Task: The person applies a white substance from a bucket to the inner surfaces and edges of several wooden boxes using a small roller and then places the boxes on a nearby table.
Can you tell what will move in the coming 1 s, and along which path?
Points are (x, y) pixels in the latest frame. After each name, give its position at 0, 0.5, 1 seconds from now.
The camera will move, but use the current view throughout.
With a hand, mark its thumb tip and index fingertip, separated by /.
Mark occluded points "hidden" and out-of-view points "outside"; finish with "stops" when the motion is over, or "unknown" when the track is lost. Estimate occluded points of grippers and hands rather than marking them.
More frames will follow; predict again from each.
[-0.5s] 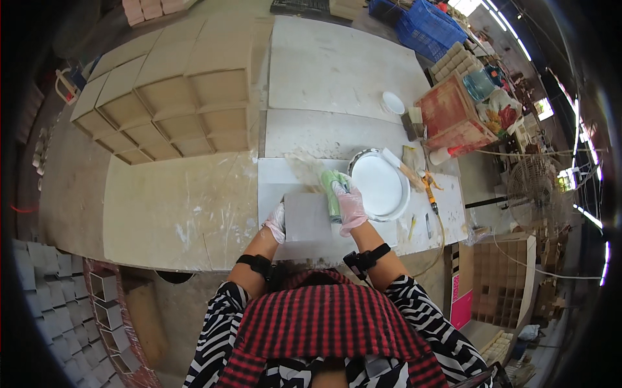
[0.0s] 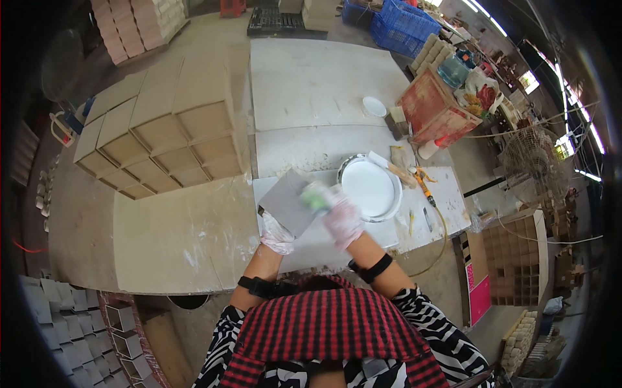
gray coated wooden box: (293, 203) (275, 191) (261, 179)
green cloth: (316, 199) (329, 169) (311, 159)
left hand: (289, 200)/(300, 190) (244, 175)/(271, 161) (232, 168)/(262, 151)
right hand: (316, 203)/(315, 187) (325, 164)/(331, 148) (289, 190)/(287, 162)

